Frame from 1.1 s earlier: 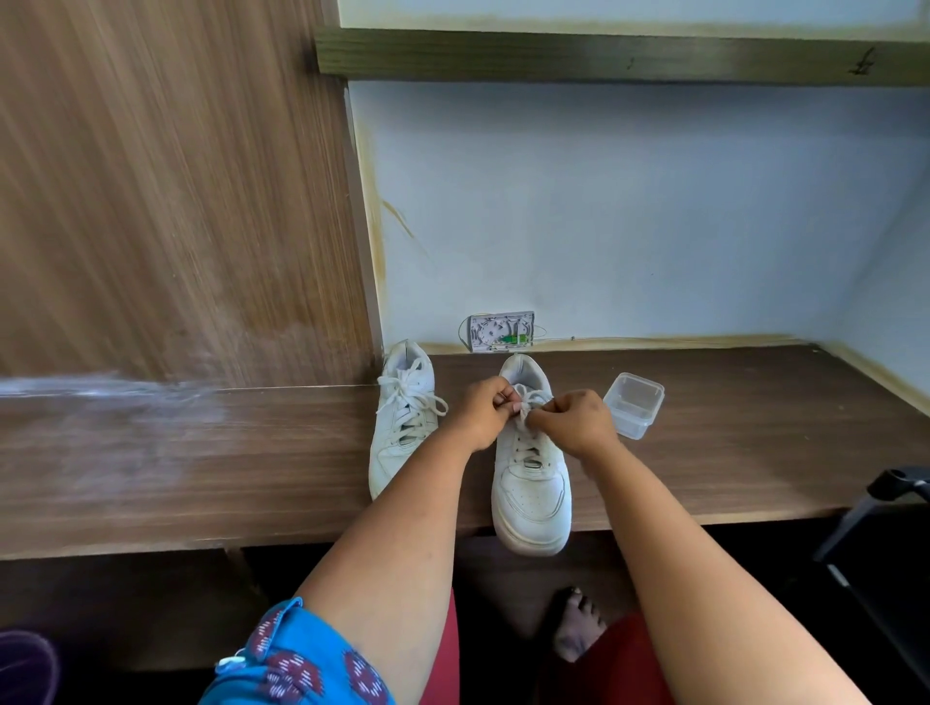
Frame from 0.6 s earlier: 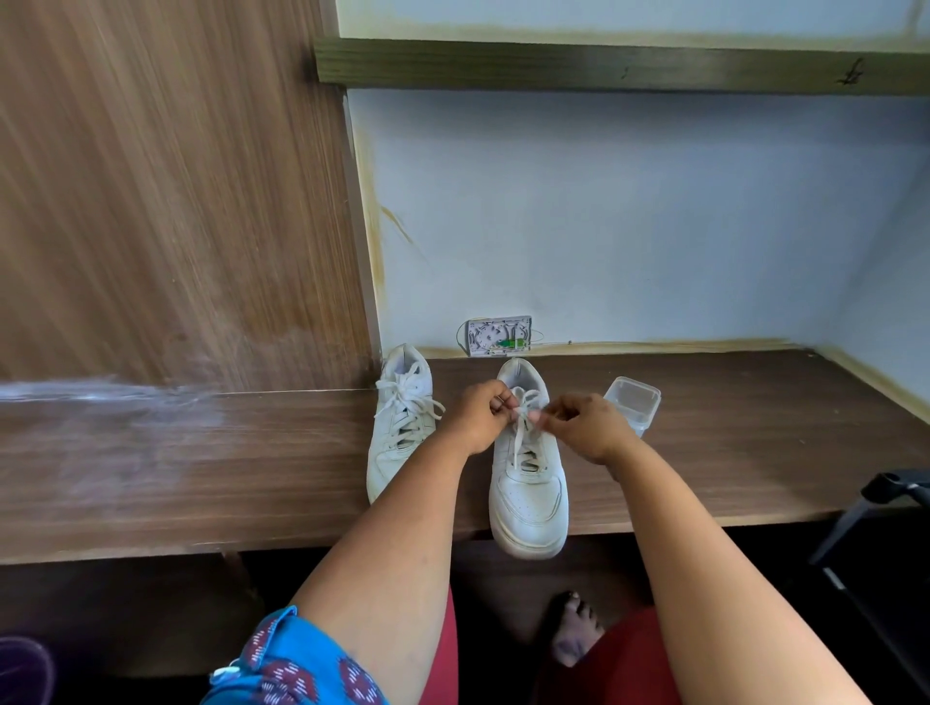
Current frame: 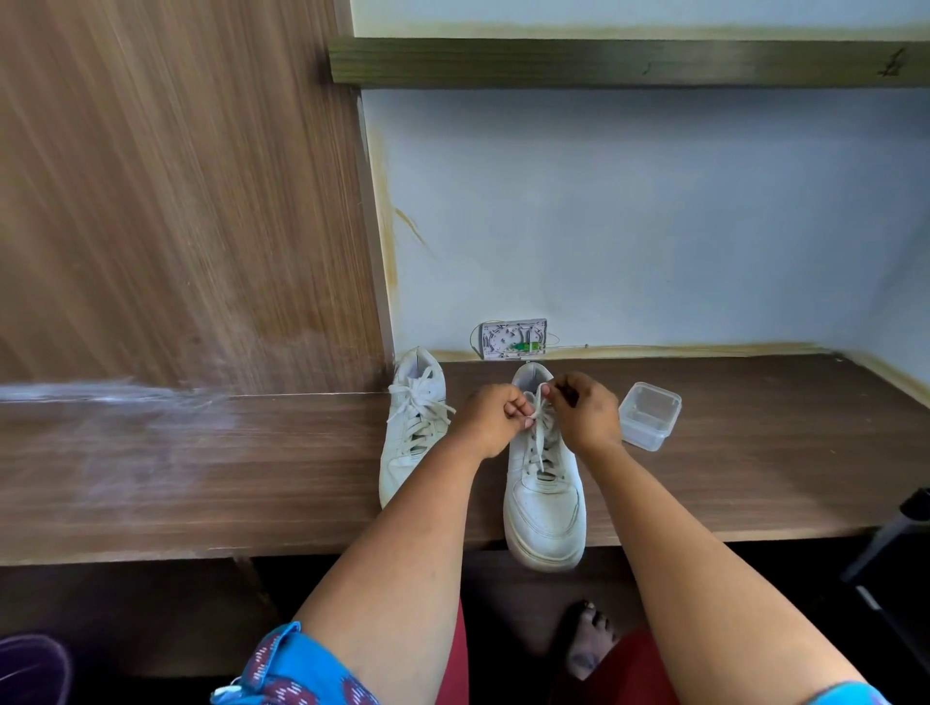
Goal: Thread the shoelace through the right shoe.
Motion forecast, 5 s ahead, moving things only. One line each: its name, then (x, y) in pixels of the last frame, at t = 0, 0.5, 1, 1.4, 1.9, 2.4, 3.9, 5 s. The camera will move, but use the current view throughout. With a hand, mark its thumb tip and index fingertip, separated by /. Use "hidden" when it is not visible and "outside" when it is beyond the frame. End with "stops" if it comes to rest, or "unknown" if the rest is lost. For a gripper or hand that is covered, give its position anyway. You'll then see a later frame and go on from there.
white sneaker: (543, 471) (543, 471) (543, 471) (543, 471) (543, 471) (543, 471) (506, 447) (466, 408)
white sneaker: (414, 429) (414, 429) (414, 429) (414, 429) (414, 429) (414, 429) (442, 447) (493, 476)
white shoelace: (541, 427) (544, 426) (542, 425) (541, 427) (541, 426) (540, 426) (497, 402) (468, 397)
left hand: (522, 421)/(530, 417) (533, 421)/(533, 413) (525, 411)/(529, 409) (532, 412)/(533, 408) (532, 410)/(533, 413) (517, 408)/(528, 408) (472, 464)/(423, 421) (501, 451)/(464, 424)
right hand: (549, 387)/(549, 393) (564, 391)/(565, 392) (554, 421)/(558, 402) (553, 421)/(549, 413) (541, 426)/(546, 429) (542, 427)/(551, 433) (476, 458)/(523, 392) (539, 443)/(530, 382)

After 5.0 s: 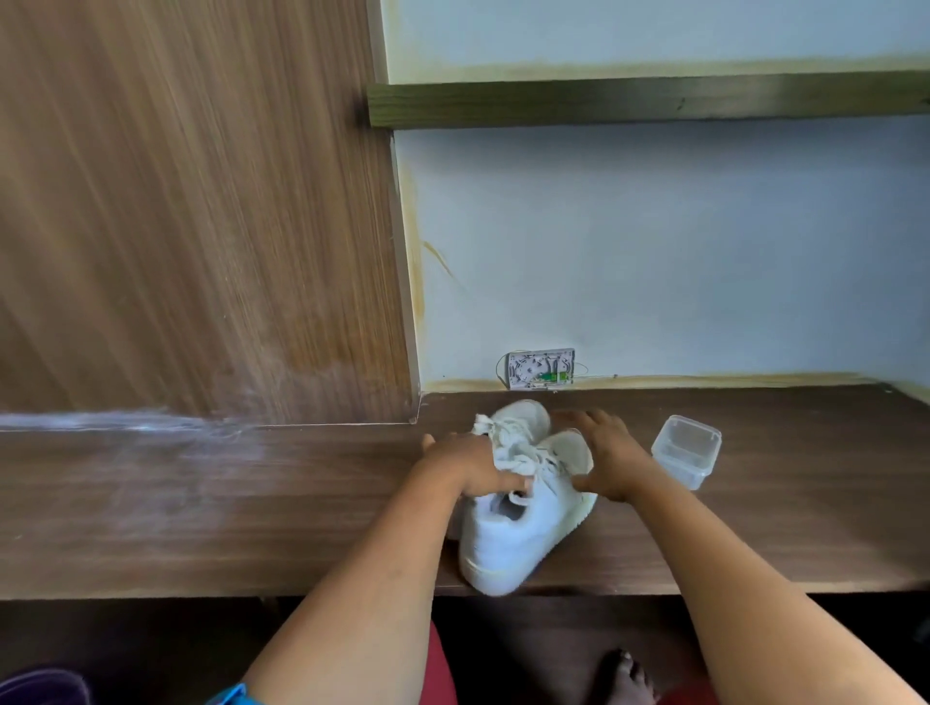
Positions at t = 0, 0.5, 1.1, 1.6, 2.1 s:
white sneaker: (497, 443) (477, 504) (479, 511) outside outside
white sneaker: (526, 516) (553, 528) (553, 527) outside outside
white shoelace: (498, 432) (485, 456) (489, 460) outside outside
left hand: (534, 490)/(494, 459) (528, 553)/(488, 516) (512, 565)/(501, 484) outside outside
right hand: (573, 480)/(562, 415) (538, 598)/(557, 475) (544, 593)/(555, 509) outside outside

